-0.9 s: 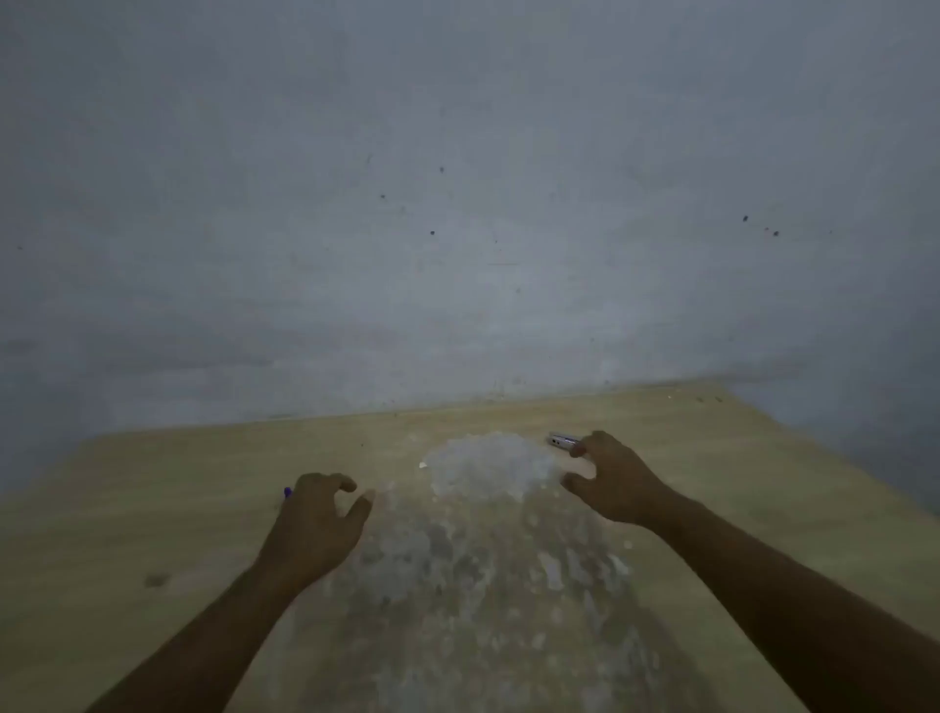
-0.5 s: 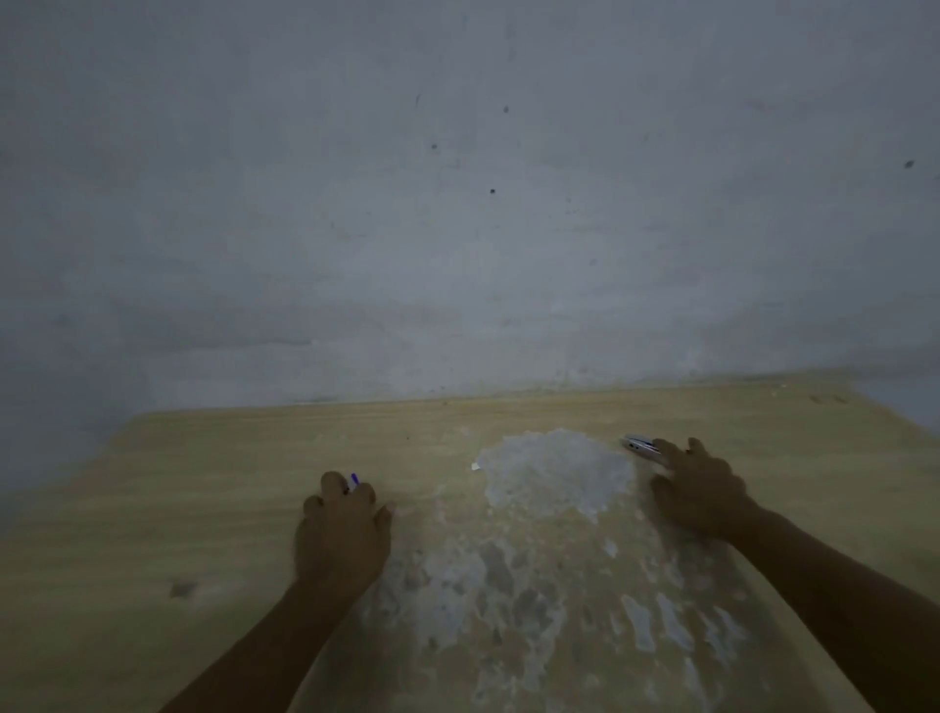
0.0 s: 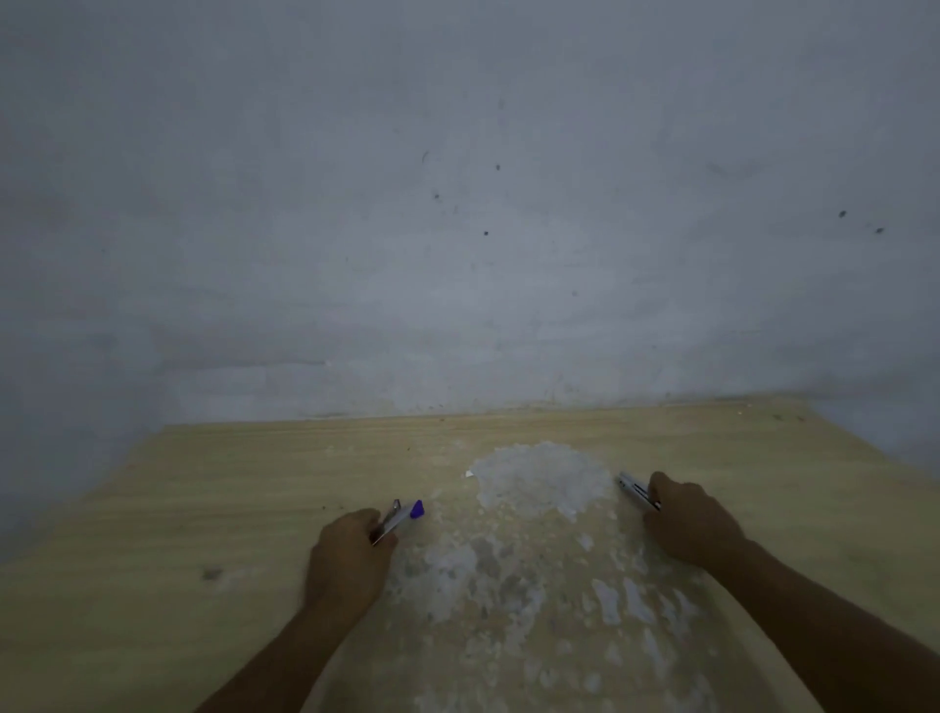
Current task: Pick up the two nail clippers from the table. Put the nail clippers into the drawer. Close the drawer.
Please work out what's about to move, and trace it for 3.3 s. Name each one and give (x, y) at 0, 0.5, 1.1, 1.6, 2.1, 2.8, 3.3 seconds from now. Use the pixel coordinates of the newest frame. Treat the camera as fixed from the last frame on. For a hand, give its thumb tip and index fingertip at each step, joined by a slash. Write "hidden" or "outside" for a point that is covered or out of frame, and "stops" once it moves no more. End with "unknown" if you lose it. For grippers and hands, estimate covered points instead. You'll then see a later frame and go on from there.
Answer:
silver clipper with purple tips: (394, 522) (616, 614) outside outside outside outside hidden
silver clipper with orange tips: (639, 492) (780, 599) outside outside outside outside hidden
left hand: (392, 531)/(385, 535) (612, 614)/(608, 610) outside outside outside outside outside
right hand: (652, 508)/(657, 505) (795, 601)/(814, 612) outside outside outside outside outside

